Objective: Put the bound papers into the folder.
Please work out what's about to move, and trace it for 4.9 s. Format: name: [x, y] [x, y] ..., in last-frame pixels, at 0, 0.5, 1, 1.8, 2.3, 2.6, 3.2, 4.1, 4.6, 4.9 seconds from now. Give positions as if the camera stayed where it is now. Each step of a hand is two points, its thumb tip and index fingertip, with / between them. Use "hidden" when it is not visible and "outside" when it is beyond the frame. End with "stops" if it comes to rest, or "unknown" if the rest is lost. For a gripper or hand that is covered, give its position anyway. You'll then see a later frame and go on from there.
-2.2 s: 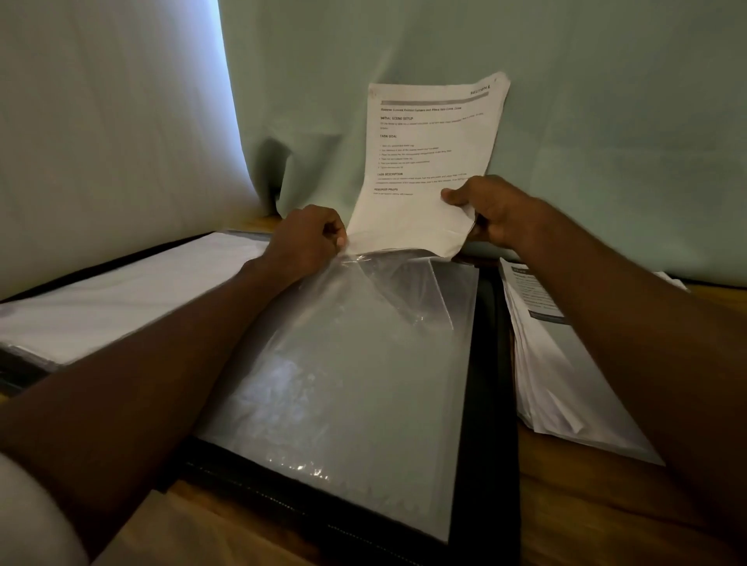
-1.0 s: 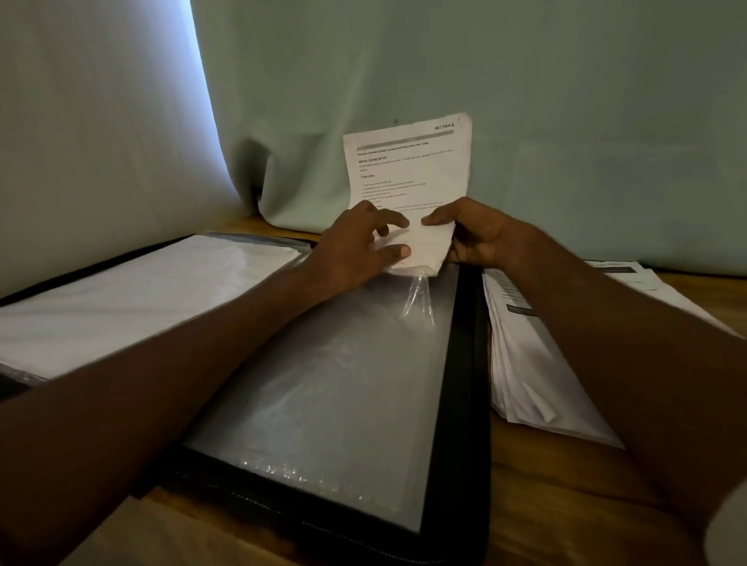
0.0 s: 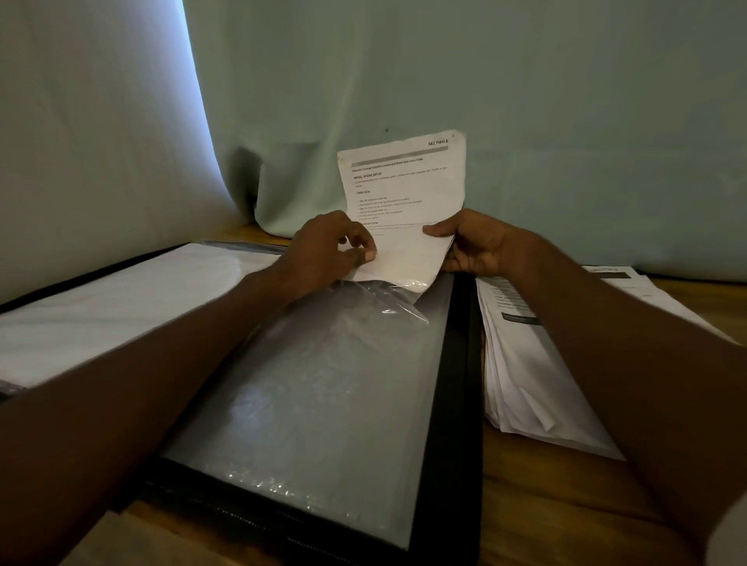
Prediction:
stapled papers with grey header: [397, 217] [395, 206] [391, 222] [381, 232] [380, 266] [373, 286] [358, 320] [349, 342] [308, 237] [180, 246]
clear plastic sleeve: [321, 397] [331, 388] [328, 391] [315, 386] [315, 387] [329, 387] [328, 382] [342, 349] [308, 237] [180, 246]
left hand: [372, 251]/[371, 245] [370, 236]/[367, 235] [371, 250]/[367, 248] [445, 233]/[436, 235] [371, 244]/[361, 248] [348, 252]/[343, 252] [351, 251]/[343, 250] [390, 267]/[359, 250] [217, 384]/[217, 241] outside
right hand: [424, 235]/[417, 227] [424, 229]/[415, 219] [428, 219]/[425, 217] [438, 231]/[424, 224] [429, 225]/[424, 216] [427, 233]/[423, 217] [423, 246]/[409, 246] [408, 271]/[404, 261] [344, 184]/[325, 203] [150, 271]/[164, 248]

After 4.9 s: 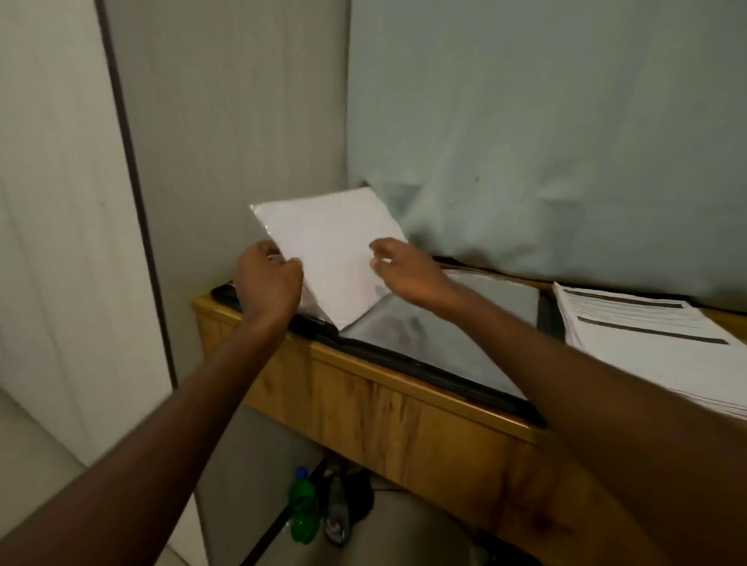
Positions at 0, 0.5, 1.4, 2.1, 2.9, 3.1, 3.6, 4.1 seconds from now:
stapled papers with grey header: [333, 251] [334, 282] stops
stapled papers with black header: [654, 344] [654, 344] [644, 352] [646, 353] [648, 300] [662, 276] outside outside
clear plastic sleeve: [333, 251] [334, 282] stops
left hand: [295, 265]/[290, 260] [332, 289]/[319, 279] [576, 291]/[553, 282] [589, 288]/[560, 294] [572, 214]/[575, 215] [566, 187]/[566, 192] [650, 240]/[651, 227] [648, 333]/[600, 299]
right hand: [369, 262]/[366, 250] [367, 276]/[362, 269] [679, 318]/[689, 311] [691, 321]/[699, 313] [688, 260]/[719, 266] [689, 265]/[669, 261] outside outside

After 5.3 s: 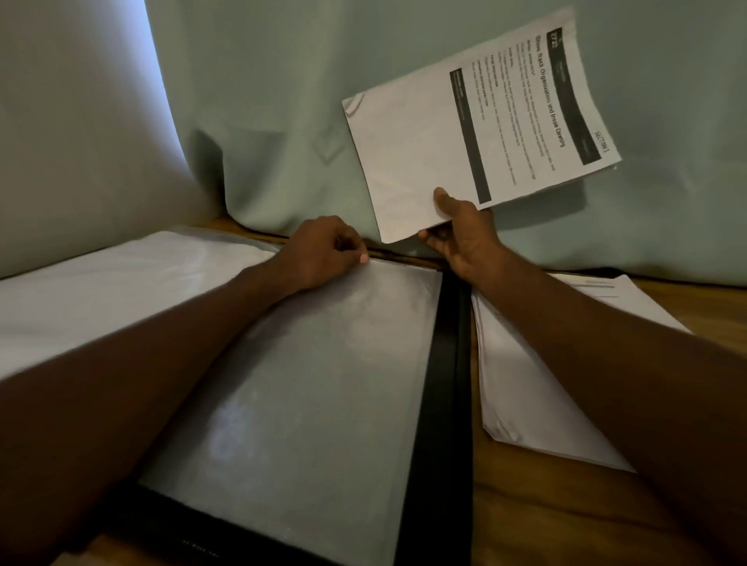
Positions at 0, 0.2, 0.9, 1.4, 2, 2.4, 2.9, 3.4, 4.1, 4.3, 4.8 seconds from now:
stapled papers with black header: [473, 134] [478, 138] [437, 162] [401, 184] [389, 190] [384, 203] [366, 215] [374, 234] [366, 262] [359, 272] [342, 300]
clear plastic sleeve: [309, 397] [306, 390] [306, 389] [308, 390] [312, 389] [313, 392] [307, 394] [310, 391] [302, 384] [302, 385] [297, 378]
left hand: [363, 255]/[362, 255] [362, 244]/[362, 245] [354, 234]/[346, 235] [283, 243]/[295, 248] [343, 229]/[337, 227] [372, 232]/[362, 232] [385, 209]/[378, 218] [336, 256]/[335, 247] [420, 244]/[409, 247] [419, 241]/[409, 244] [405, 227]/[390, 245]
right hand: [431, 195]/[439, 192] [433, 197]/[440, 194] [425, 223]/[432, 214] [419, 238]/[416, 222] [405, 212]/[415, 191] [398, 222]/[401, 202] [401, 219]/[399, 219] [410, 228]/[416, 223] [418, 242]/[413, 235] [413, 235]/[413, 235] [416, 233]/[410, 235]

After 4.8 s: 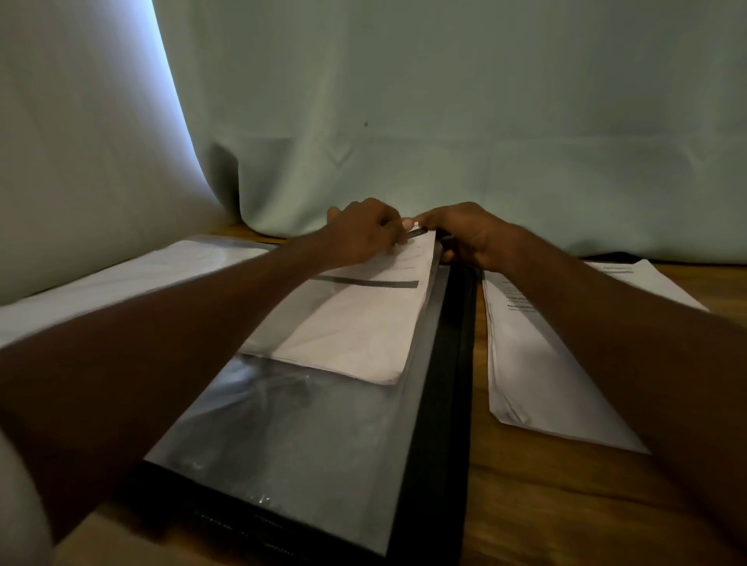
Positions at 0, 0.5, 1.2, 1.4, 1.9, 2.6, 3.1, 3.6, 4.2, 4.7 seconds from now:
stapled papers with black header: [350, 298] [330, 334] [302, 340] [275, 341] [283, 317] [104, 305] [103, 308] [131, 294] stops
stapled papers with grey header: [554, 350] [554, 350] [554, 350] [554, 350] [554, 350] [554, 350] [554, 350] [554, 350] [575, 340] [688, 98]
clear plastic sleeve: [309, 373] [306, 369] [302, 344] [275, 346] [283, 317] [104, 305] [103, 308] [131, 294] stops
left hand: [408, 223]/[395, 242] [388, 241]/[387, 245] [439, 282]/[393, 279] [439, 329]/[394, 324] [316, 202]/[313, 222] outside [141, 328]/[151, 301] [375, 258]/[351, 278] [533, 284]/[497, 271] [568, 200]/[566, 189]
right hand: [421, 228]/[415, 231] [404, 215]/[408, 248] [416, 267]/[425, 255] [414, 274]/[428, 258] [369, 257]/[364, 244] [109, 305]/[142, 281] [154, 317]/[178, 297] [479, 277]/[471, 260] [661, 287]/[675, 278] outside

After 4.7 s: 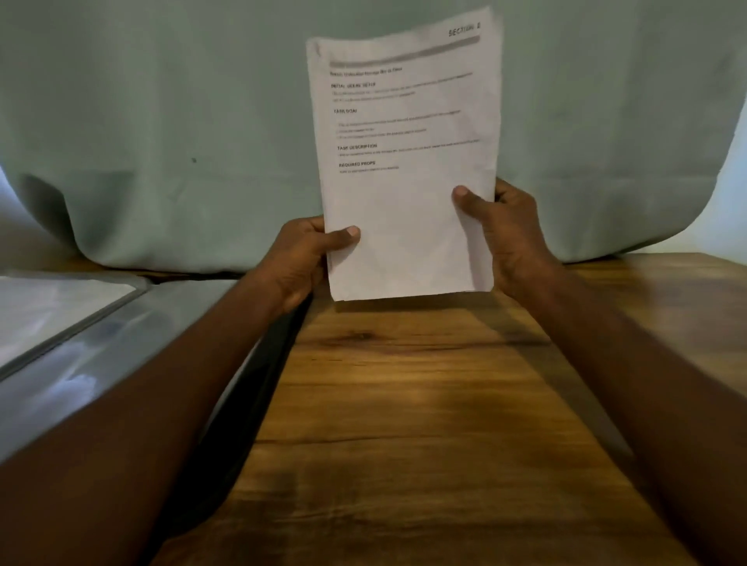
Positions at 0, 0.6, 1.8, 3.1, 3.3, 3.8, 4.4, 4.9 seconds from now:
stapled papers with grey header: [409, 163] [403, 195] [284, 163] [223, 150] [238, 146] [236, 170] [248, 197] [233, 193]
clear plastic sleeve: [123, 356] [123, 356] [150, 406] [134, 404] [135, 401] [145, 406] [141, 419] [167, 409]
left hand: [354, 231]/[357, 222] [366, 249]/[351, 237] [202, 295]/[199, 292] [213, 271]/[202, 258] [206, 265]/[205, 253] [199, 276]/[206, 256] [168, 264]/[170, 273] [172, 265]/[163, 277]
right hand: [452, 193]/[456, 181] [420, 245]/[434, 231] [268, 207]/[269, 211] [255, 198]/[262, 185] [247, 194]/[263, 190] [248, 210]/[263, 206] [264, 237]/[279, 226] [256, 235]/[254, 220]

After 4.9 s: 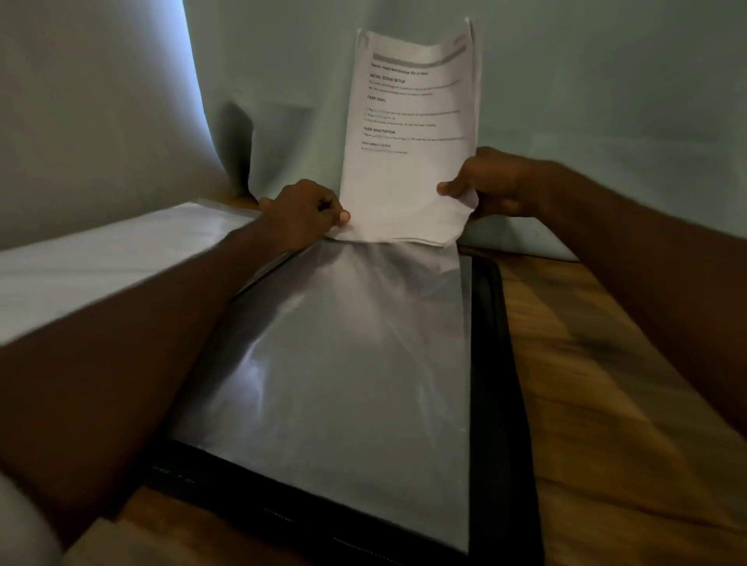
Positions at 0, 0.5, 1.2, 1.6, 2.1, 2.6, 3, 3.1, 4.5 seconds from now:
stapled papers with grey header: [411, 142] [411, 180] [414, 192] [411, 192] [406, 206] [391, 229] [387, 263] [386, 266] [363, 316]
clear plastic sleeve: [344, 373] [339, 377] [326, 389] [327, 389] [334, 383] [338, 384] [338, 386] [338, 387] [341, 369]
left hand: [351, 215]/[338, 227] [371, 212]/[357, 220] [458, 245]/[445, 231] [458, 243]/[450, 235] [444, 215]/[444, 226] [451, 210]/[445, 216] [425, 214]/[426, 223] stops
right hand: [442, 194]/[436, 175] [429, 208]/[425, 206] [458, 203]/[456, 200] [457, 211]/[459, 207] [450, 211]/[447, 212] [443, 205]/[437, 216] [454, 221]/[449, 190] [453, 213]/[450, 196] [442, 229]/[440, 238]

